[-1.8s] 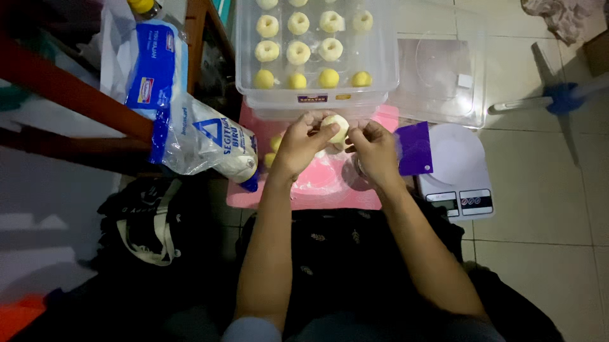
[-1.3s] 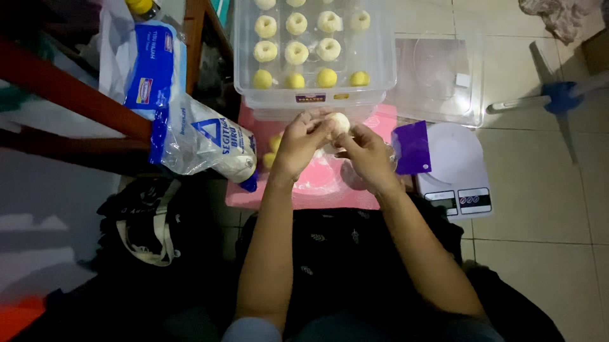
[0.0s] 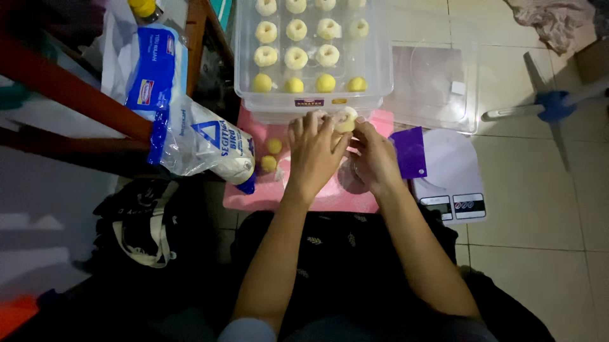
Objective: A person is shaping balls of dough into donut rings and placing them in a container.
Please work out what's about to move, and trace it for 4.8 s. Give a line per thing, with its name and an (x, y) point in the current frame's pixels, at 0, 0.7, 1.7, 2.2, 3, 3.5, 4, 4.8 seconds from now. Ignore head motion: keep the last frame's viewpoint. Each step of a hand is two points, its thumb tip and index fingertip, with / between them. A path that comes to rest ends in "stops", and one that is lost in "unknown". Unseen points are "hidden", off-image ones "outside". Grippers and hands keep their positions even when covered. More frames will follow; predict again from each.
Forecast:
pale dough piece (donut ring): (345, 119) (338, 123) (341, 137) (343, 140) (354, 128) (348, 53) stops
left hand: (351, 135)/(333, 120) (350, 131)/(325, 131) (326, 113)/(336, 129) (327, 117)/(347, 142) (321, 106)/(334, 124) (278, 109)/(293, 104) (276, 108)/(288, 103) (251, 107)/(259, 95)
right hand: (356, 118)/(345, 123) (362, 124)/(352, 114) (380, 119)/(339, 143) (371, 122)/(349, 158) (352, 130)/(355, 122) (354, 69)/(345, 48) (369, 42)/(355, 46) (321, 68)/(320, 72)

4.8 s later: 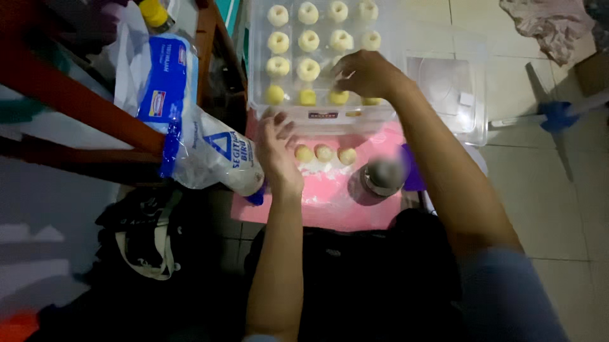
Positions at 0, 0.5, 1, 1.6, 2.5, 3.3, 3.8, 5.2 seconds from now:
yellowish dough piece: (274, 94) (272, 92) (307, 159) (328, 178) hidden hidden hidden (327, 183)
left hand: (268, 121)/(275, 108) (240, 136)/(239, 119) (226, 135)/(224, 121) (245, 129)/(245, 112) (250, 124)/(252, 110) (250, 121)/(255, 110) (251, 125)/(253, 109) (255, 121)/(258, 106)
right hand: (338, 81)/(335, 85) (272, 102)/(263, 94) (309, 162)/(312, 155) (320, 181)/(326, 173) (334, 189)/(329, 187) (314, 174)/(293, 165) (317, 176)/(300, 170) (342, 165)/(329, 168)

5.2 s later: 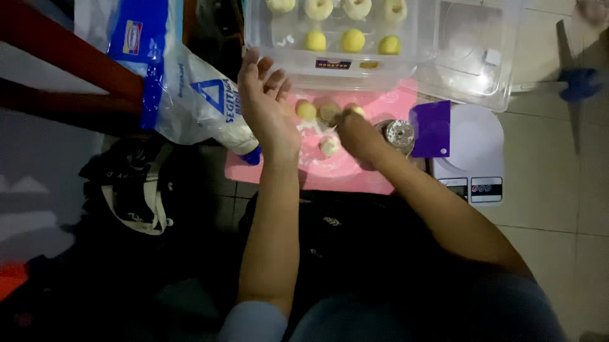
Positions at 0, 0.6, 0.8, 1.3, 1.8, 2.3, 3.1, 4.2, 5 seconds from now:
small round metal dough press: (400, 133) (390, 135) (388, 133) (327, 148) (324, 150) (327, 147) (325, 145) (324, 148) (372, 133)
left hand: (252, 71)/(256, 52) (253, 72)/(258, 54) (257, 69)/(262, 54) (258, 69)/(264, 54) (261, 72)/(267, 57) (264, 73)/(269, 55) (265, 71)/(271, 55) (268, 68)/(275, 52) (262, 67)/(270, 53)
right hand: (346, 127)/(331, 130) (383, 139)/(387, 116) (394, 137)/(396, 124) (342, 152)/(327, 137) (322, 149)/(324, 144) (330, 148)/(325, 139) (337, 150)/(326, 137) (337, 150)/(324, 141) (365, 134)/(381, 143)

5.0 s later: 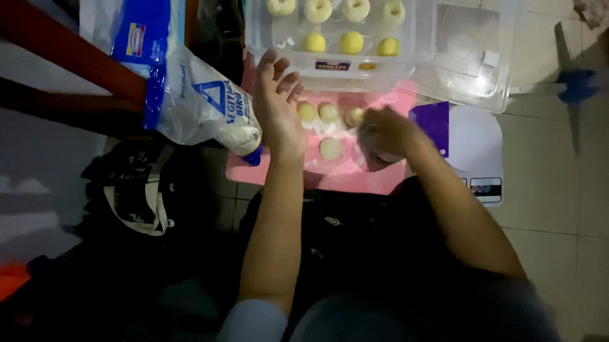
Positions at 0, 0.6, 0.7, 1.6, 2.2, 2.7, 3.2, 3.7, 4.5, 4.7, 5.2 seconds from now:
yellowish dough piece: (330, 148) (327, 150) (326, 149) (363, 111) (365, 106) (367, 105) (367, 104) (374, 110) (382, 93) (379, 94) (376, 93)
small round metal dough press: (373, 133) (402, 146) stops
left hand: (266, 67)/(274, 54) (287, 70)/(295, 55) (290, 71)/(301, 57) (360, 112)/(356, 104) (374, 110)/(366, 97) (374, 107)/(365, 95) (363, 97)/(360, 96) (375, 102)/(364, 97) (386, 106)/(368, 88) (385, 108)/(366, 90) (387, 103)/(367, 98)
right hand: (366, 135)/(382, 143) (329, 147)/(336, 145) (332, 148)/(335, 140) (393, 98)/(380, 94) (386, 98)/(372, 91) (406, 98)/(381, 88) (363, 109)/(363, 102) (367, 113)/(364, 110) (397, 93)/(372, 95) (399, 93)/(377, 95) (394, 98)/(380, 103)

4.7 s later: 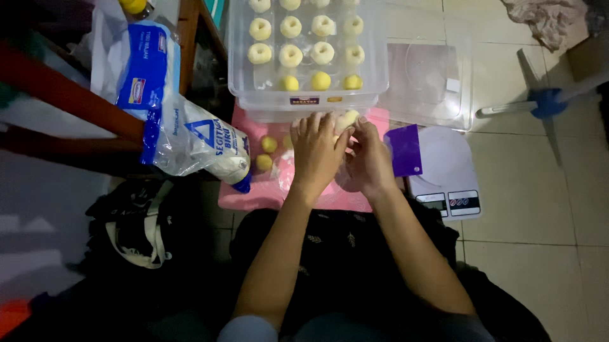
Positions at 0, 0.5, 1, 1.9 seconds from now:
yellowish dough piece: (346, 120) (340, 119) (347, 136) (347, 139)
left hand: (353, 131)/(335, 117) (350, 126)/(334, 123) (316, 106)/(334, 111) (322, 110)/(346, 120)
right hand: (364, 117)/(347, 120) (356, 121)/(346, 126) (386, 109)/(348, 137) (381, 117)/(351, 145)

